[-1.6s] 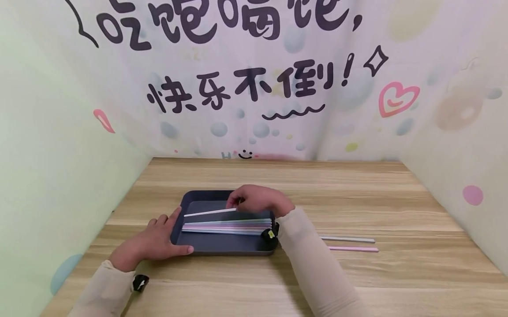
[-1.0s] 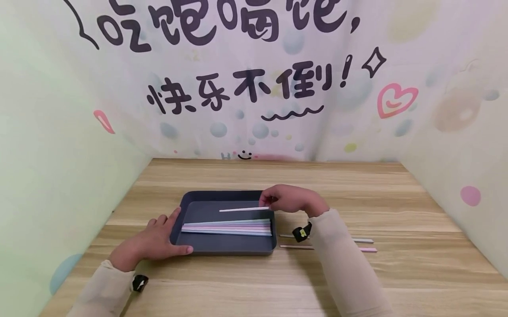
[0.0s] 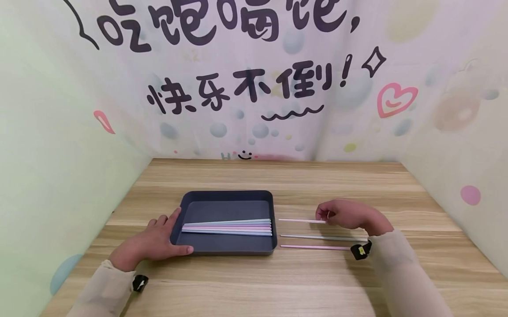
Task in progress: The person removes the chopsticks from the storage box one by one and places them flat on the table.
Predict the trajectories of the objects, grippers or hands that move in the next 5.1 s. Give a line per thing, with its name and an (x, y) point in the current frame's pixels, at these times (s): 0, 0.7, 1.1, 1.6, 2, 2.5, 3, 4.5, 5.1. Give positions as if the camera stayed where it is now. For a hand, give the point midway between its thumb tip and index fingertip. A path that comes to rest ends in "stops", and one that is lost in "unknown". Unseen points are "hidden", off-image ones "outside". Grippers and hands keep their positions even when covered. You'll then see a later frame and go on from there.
pale pink chopstick: (324, 221) (326, 232) stops
right hand: (324, 222) (327, 231) (326, 232) (324, 228) (302, 215) (276, 208) (250, 206) (229, 221) (229, 220)

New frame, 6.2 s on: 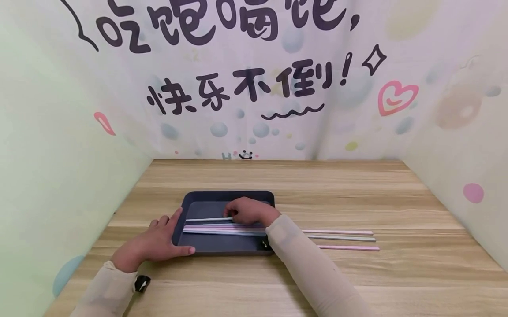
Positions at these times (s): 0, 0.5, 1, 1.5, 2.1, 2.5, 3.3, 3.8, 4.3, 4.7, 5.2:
pale green chopstick: (229, 218) (228, 217) (228, 214) (235, 211) (256, 207) (276, 210) (313, 214) (326, 223) (326, 226) stops
right hand: (229, 218) (225, 216) (227, 213) (234, 209) (256, 206) (277, 210) (312, 213) (327, 222) (325, 227) (326, 226) (315, 213)

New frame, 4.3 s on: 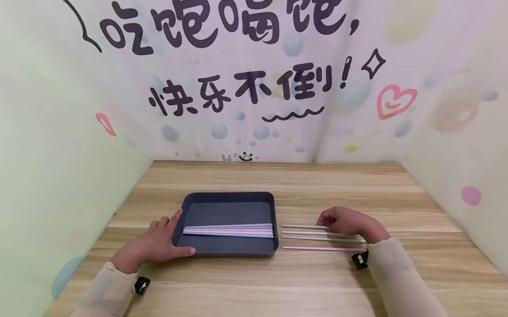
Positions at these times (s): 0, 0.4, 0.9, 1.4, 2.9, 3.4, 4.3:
right hand: (325, 228) (326, 228) (315, 214) (279, 205) (230, 222) stops

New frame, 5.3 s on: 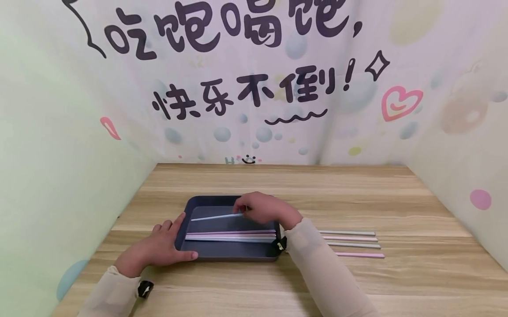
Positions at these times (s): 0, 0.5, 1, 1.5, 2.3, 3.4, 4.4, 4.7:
light blue chopstick: (237, 215) (258, 214) (285, 215) (310, 214) (331, 226) stops
right hand: (239, 214) (259, 213) (286, 214) (311, 214) (332, 225) (321, 219) (263, 206) (249, 211)

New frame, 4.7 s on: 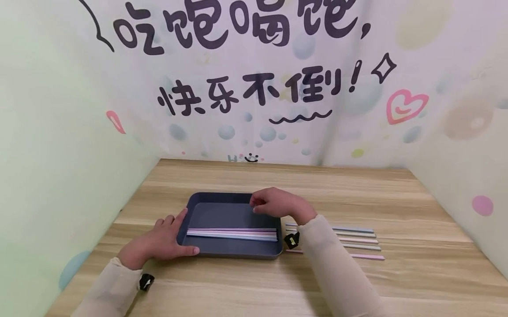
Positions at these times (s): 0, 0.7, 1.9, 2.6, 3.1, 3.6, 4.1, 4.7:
lavender chopstick: (232, 229) (232, 229) (232, 229) (233, 225) (234, 221) (233, 222) (233, 220) (244, 212)
right hand: (252, 209) (231, 219) (231, 228) (230, 226) (230, 221) (230, 221) (229, 219) (244, 211)

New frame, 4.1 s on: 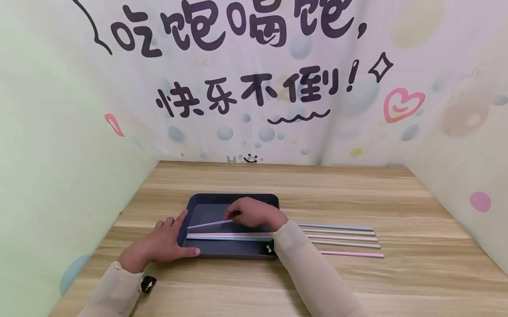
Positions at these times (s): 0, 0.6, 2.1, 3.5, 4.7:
lavender chopstick: (233, 220) (244, 213) (324, 211) (328, 222) (329, 221)
right hand: (229, 220) (243, 211) (322, 212) (323, 219) (244, 214)

